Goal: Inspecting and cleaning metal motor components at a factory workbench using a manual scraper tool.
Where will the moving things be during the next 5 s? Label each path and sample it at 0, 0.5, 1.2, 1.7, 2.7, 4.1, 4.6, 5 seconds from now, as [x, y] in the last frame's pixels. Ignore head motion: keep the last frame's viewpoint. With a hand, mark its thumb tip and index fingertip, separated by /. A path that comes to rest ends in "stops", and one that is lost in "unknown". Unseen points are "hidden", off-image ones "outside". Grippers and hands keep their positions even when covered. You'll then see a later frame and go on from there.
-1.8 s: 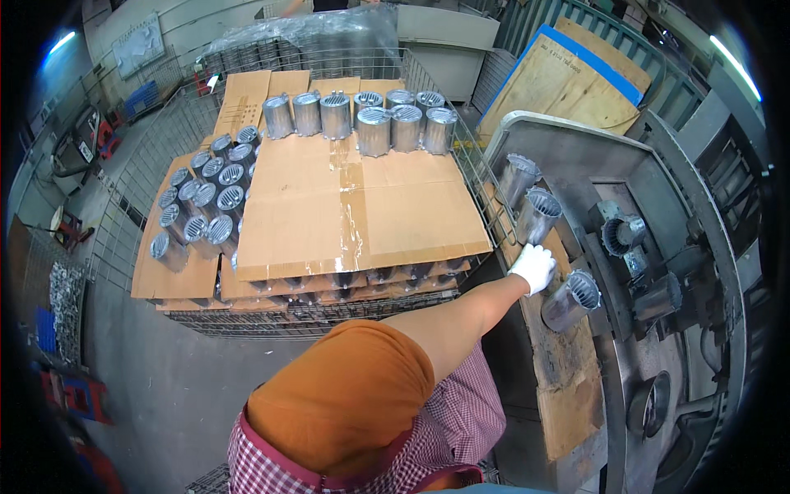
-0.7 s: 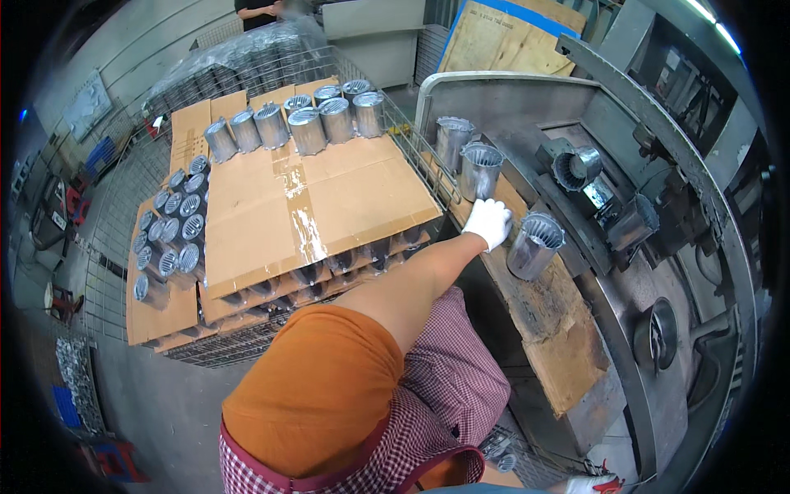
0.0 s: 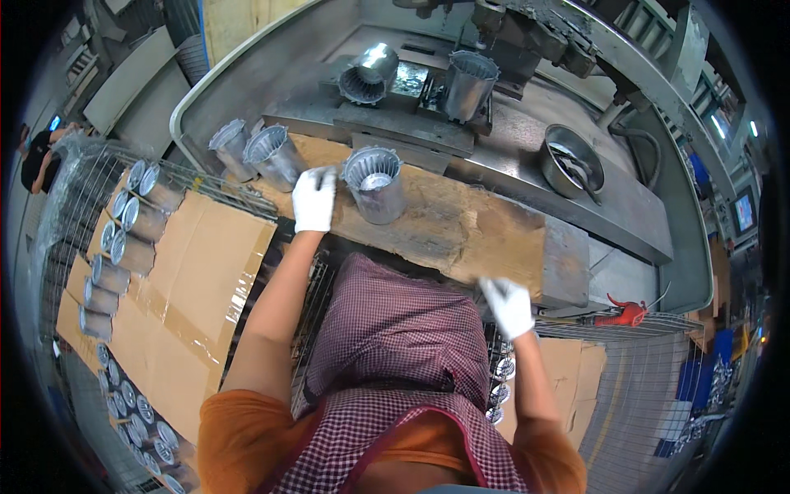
finned metal cylinder housing: [468, 85] [468, 85] [474, 88] [453, 201] stops
finned metal cylinder housing: [369, 74] [369, 74] [369, 74] [359, 72] [464, 86] [465, 94] stops
finned metal cylinder housing: [374, 184] [374, 184] [374, 184] [374, 184] [376, 182] [356, 71] [362, 85] [364, 83]
left hand: [330, 174]/[325, 169] [344, 166]/[339, 157] [366, 133]/[359, 123] [383, 76]/[369, 82] [404, 151]/[374, 160] [367, 63]/[347, 67] [389, 91]/[370, 73] [389, 106]/[379, 102]
right hand: [484, 282]/[488, 287] [499, 266]/[506, 265] [459, 83]/[481, 80] [437, 219]/[451, 205] [453, 121]/[471, 125] [607, 279]/[607, 285] [612, 282]/[610, 285] [618, 299]/[641, 297]

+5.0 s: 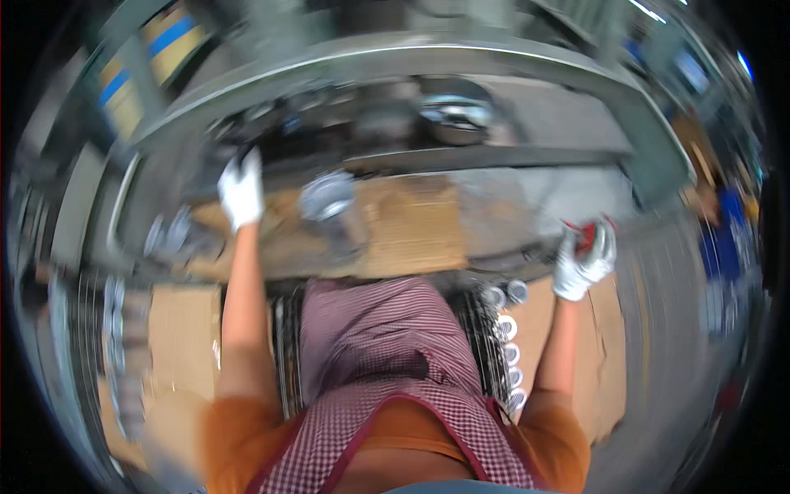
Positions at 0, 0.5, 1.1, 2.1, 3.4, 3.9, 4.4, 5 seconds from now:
finned metal cylinder housing: [333, 212] [409, 221] [387, 225] [334, 214] [343, 215] stops
red air blow gun: [585, 237] [465, 257] [434, 255] [576, 200] [599, 238] stops
dark-handled brush: [457, 115] [457, 115] [457, 115] [457, 115] [472, 117] [460, 127] [280, 88] [451, 42]
left hand: [255, 152]/[251, 150] [408, 233]/[412, 199] [402, 234]/[387, 213] [355, 198]/[321, 195] [275, 211]/[268, 213] [279, 210]/[273, 211] [280, 211]/[275, 212] [271, 212]/[267, 210]
right hand: [573, 228]/[598, 217] [452, 276]/[461, 253] [418, 277]/[429, 266] [558, 200]/[565, 199] [484, 123]/[494, 122] [481, 148]/[488, 134] [272, 96]/[281, 85] [451, 50]/[465, 45]

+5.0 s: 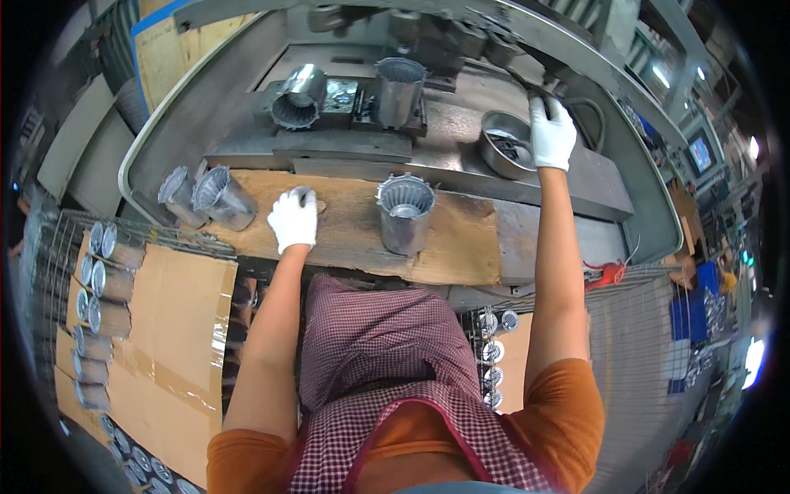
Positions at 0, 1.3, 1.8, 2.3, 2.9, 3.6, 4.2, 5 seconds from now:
finned metal cylinder housing: [405, 214] [479, 328] [523, 357] [510, 352] [519, 337] hidden hidden hidden
finned metal cylinder housing: [225, 199] [225, 199] [225, 199] [225, 199] [225, 199] [232, 204] [272, 196] [272, 196]
dark-handled brush: [535, 90] hidden hidden hidden hidden [524, 164] [524, 164] hidden
left hand: [311, 194]/[304, 191] [470, 360]/[481, 334] [559, 319]/[570, 279] [575, 280]/[567, 261] [581, 273]/[577, 270] [241, 164]/[224, 160] [431, 270]/[419, 255] [236, 288]/[246, 285]
right hand: [533, 97]/[542, 96] [509, 309]/[496, 294] [536, 360]/[526, 359] [503, 347]/[522, 348] [534, 319]/[535, 318] [572, 230]/[580, 236] [479, 286]/[467, 269] [456, 381]/[452, 377]

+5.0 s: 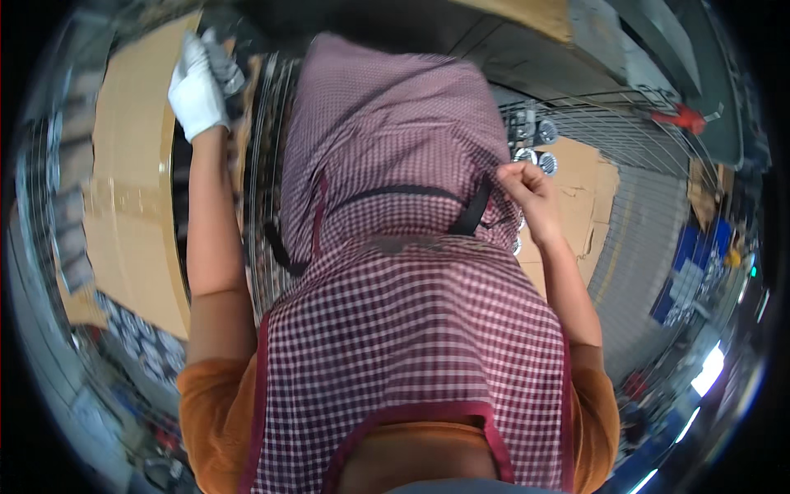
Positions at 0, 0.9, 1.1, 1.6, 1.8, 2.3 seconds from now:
left hand: [185, 46]/[206, 46] [215, 115]/[213, 103] [217, 107]/[214, 92] [185, 151]/[177, 123] [388, 147]/[363, 99] [487, 200]/[459, 186]
right hand: [491, 176]/[485, 171] [483, 232]/[486, 227] [476, 199]/[476, 191] [506, 195]/[516, 189] [511, 199]/[513, 195] [477, 222]/[486, 225]

